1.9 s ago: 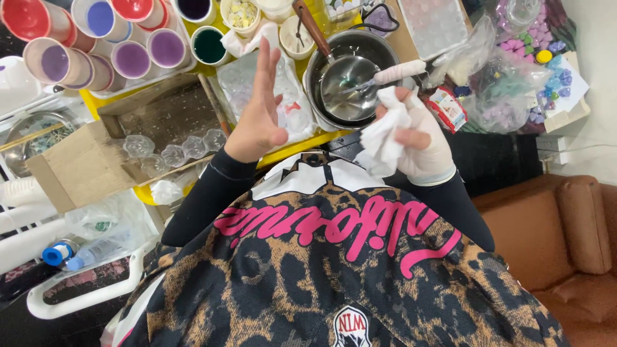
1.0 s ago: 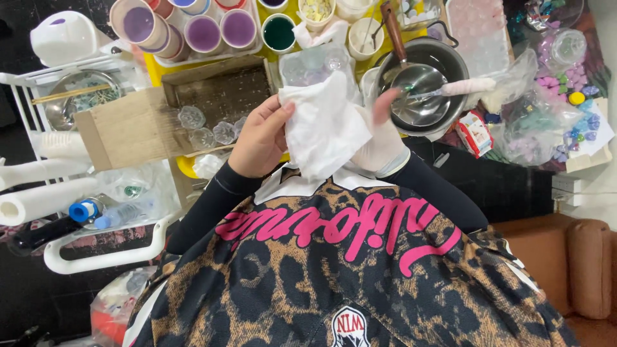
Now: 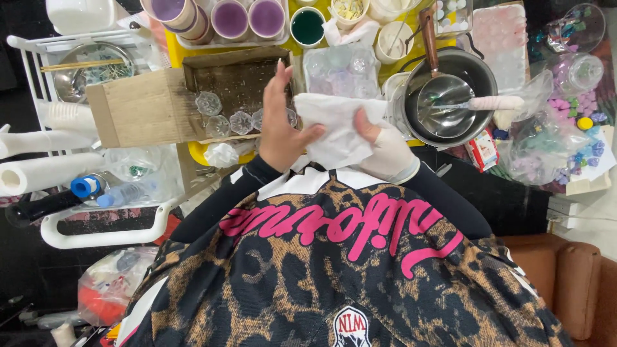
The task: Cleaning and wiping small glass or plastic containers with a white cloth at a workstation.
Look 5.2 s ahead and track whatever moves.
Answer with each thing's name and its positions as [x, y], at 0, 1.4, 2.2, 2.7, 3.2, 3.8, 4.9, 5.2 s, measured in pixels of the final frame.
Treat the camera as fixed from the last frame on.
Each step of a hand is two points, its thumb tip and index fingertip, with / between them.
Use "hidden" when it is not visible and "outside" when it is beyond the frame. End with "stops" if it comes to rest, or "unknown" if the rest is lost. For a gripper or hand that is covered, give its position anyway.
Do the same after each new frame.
white cloth: [337, 128] [365, 125] [361, 121] [365, 111] [337, 134] [368, 120] [358, 139] [354, 145]
small clear faceted glass cup: [288, 118] [287, 112] [321, 126] [330, 123] [335, 129] [343, 136] [349, 144] [341, 131]
left hand: [330, 127]/[274, 64] [289, 128]/[286, 98] [318, 150]/[313, 112] [330, 143]/[321, 106] [330, 143]/[330, 122] [335, 155]/[325, 117] [343, 162]/[354, 122] [340, 156]/[344, 116]
right hand: [363, 109]/[325, 110] [398, 111]/[365, 102] [373, 121]/[357, 95] [374, 119]/[368, 92] [332, 146]/[331, 114] [370, 121]/[369, 96] [348, 170]/[331, 136] [347, 144]/[337, 148]

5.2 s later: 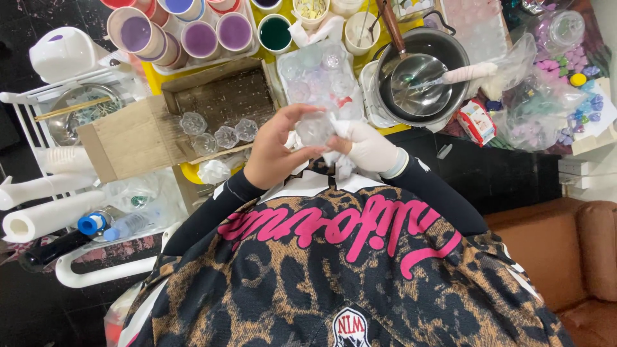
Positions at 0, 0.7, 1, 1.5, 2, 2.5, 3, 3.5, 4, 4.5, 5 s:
white cloth: [338, 140] [331, 107] [334, 101] [336, 116] [337, 132] [349, 135] [341, 129] [340, 128] [361, 124] [409, 140] [452, 166]
small clear faceted glass cup: [314, 129] [321, 117] [324, 112] [309, 106] [298, 112] [304, 129] [306, 130] [309, 131] [325, 132] [415, 140] [468, 163]
left hand: [323, 154]/[319, 114] [326, 137]/[312, 92] [324, 138]/[310, 97] [320, 124]/[295, 89] [304, 134]/[289, 95] [303, 151]/[302, 106] [302, 150]/[297, 113] [305, 151]/[304, 105] [321, 154]/[306, 89] [399, 173]/[413, 106] [381, 115]/[401, 99]
right hand: [331, 141]/[323, 146] [364, 94]/[315, 92] [371, 92]/[320, 84] [336, 134]/[317, 92] [355, 129]/[330, 113] [358, 123]/[331, 100] [356, 124]/[337, 105] [356, 124]/[332, 117] [381, 135]/[349, 112] [429, 164]/[407, 111] [488, 187]/[460, 127]

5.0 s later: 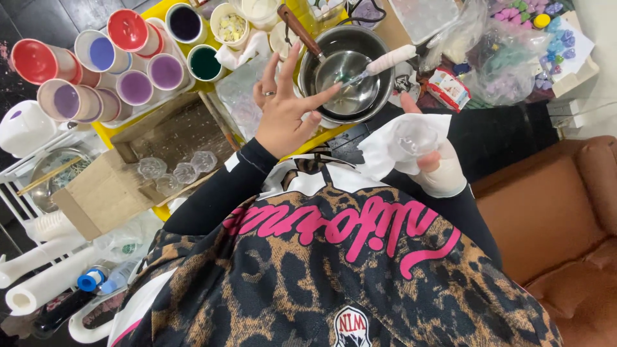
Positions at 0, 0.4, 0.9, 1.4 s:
white cloth: [400, 145] [391, 142] [384, 139] [317, 142]
small clear faceted glass cup: [415, 138] [407, 133] [396, 131] [317, 137]
left hand: [319, 109]/[335, 88] [309, 118]/[320, 104] [283, 112]/[313, 96] [264, 135]/[283, 110]
right hand: [430, 160]/[405, 102] [423, 155]/[395, 100] [415, 152]/[385, 99] [335, 153]/[312, 101]

